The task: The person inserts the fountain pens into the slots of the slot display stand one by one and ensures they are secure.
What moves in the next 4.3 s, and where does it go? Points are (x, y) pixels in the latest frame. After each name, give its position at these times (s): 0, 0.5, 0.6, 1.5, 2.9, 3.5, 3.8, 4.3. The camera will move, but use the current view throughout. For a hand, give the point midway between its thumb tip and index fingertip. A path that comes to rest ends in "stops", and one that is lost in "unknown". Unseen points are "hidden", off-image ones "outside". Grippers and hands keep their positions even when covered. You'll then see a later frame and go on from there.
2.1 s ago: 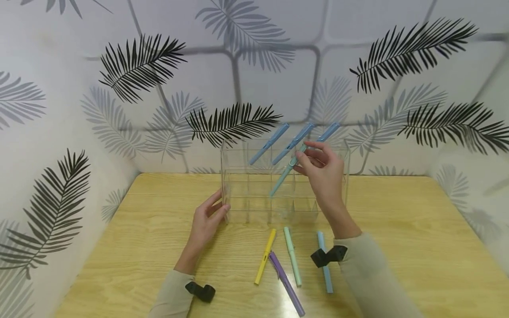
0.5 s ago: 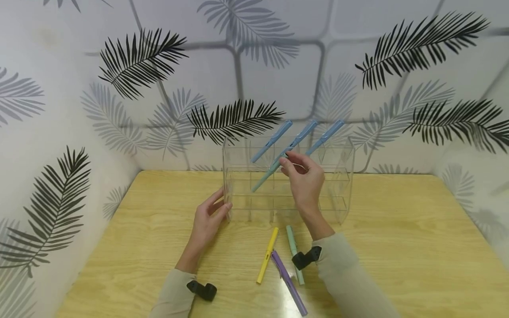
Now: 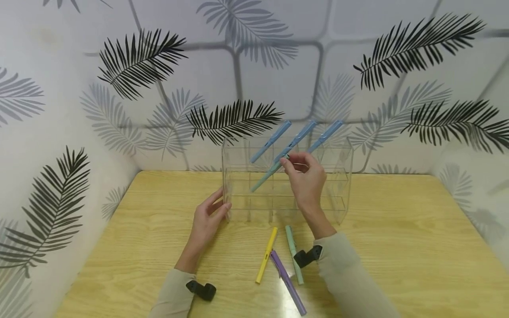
light blue fountain pen: (327, 263) (327, 263) (327, 263) (327, 263) (327, 261) (333, 260) (329, 253) (332, 241)
right hand: (284, 158) (286, 160) (286, 160) (302, 172) (317, 227) (315, 232) (314, 225) (323, 209)

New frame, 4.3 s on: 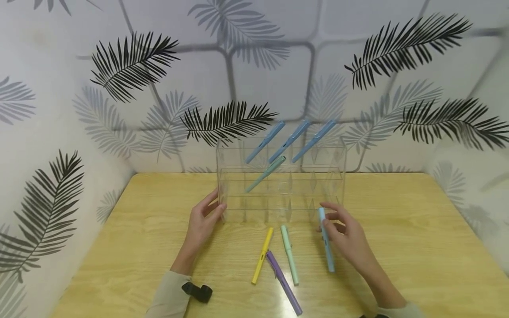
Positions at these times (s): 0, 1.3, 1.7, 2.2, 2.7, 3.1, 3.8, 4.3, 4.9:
light blue fountain pen: (326, 239) (319, 207) (311, 189) (304, 163) (296, 163) (289, 171) stops
right hand: (318, 208) (319, 179) (317, 165) (317, 145) (307, 149) (300, 155) (298, 156) (302, 159) (304, 160)

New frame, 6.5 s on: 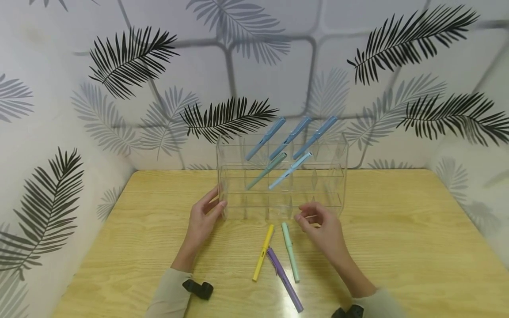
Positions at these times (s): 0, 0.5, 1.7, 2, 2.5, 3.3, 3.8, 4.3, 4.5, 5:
mint green fountain pen: (290, 253) (290, 252) (294, 239) (300, 225) (312, 219) (317, 190) (330, 159) (322, 158) (318, 160) (312, 169)
right hand: (295, 210) (286, 222) (284, 218) (292, 206) (303, 198) (324, 169) (340, 143) (331, 145) (327, 147) (322, 153)

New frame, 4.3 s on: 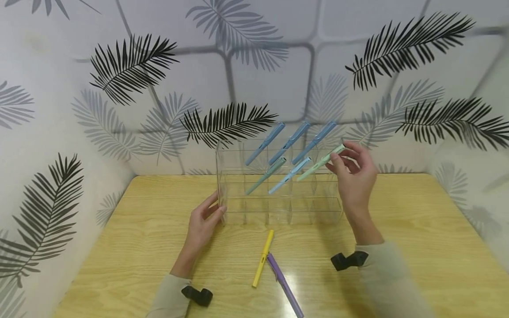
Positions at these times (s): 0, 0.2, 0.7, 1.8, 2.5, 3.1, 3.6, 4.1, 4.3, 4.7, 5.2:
mint green fountain pen: (321, 163) (318, 165) (311, 174) stops
purple fountain pen: (285, 286) (285, 286) (285, 286) (285, 286) (285, 286) (285, 286) (285, 286) (285, 286) (285, 286) (286, 285) (284, 276)
right hand: (331, 149) (326, 152) (321, 158) (324, 161) (329, 160) (327, 187) (301, 214) (282, 234) (278, 239) (271, 254) (273, 259)

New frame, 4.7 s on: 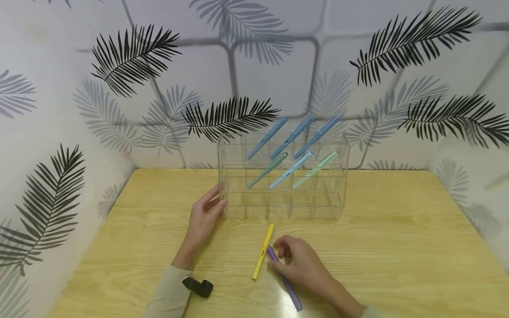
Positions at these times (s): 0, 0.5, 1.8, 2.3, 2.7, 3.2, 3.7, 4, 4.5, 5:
purple fountain pen: (285, 278) (283, 269) (285, 252) (286, 241) (288, 232) (284, 213) (279, 189) (277, 186) (274, 189) (269, 192)
right hand: (271, 248) (273, 253) (274, 239) (285, 214) (289, 204) (290, 187) (290, 171) (289, 170) (286, 175) (281, 181)

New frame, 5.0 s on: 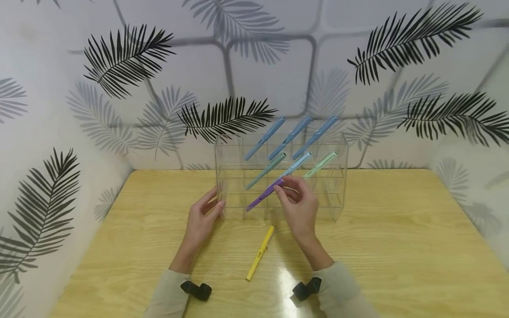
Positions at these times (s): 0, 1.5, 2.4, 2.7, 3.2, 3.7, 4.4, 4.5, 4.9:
yellow fountain pen: (260, 253) (260, 253) (260, 253) (260, 253) (260, 253) (257, 258) (256, 234) (259, 232) (273, 227)
right hand: (278, 182) (279, 186) (283, 197) (277, 211) (272, 223) (268, 233) (271, 221) (273, 217) (283, 202)

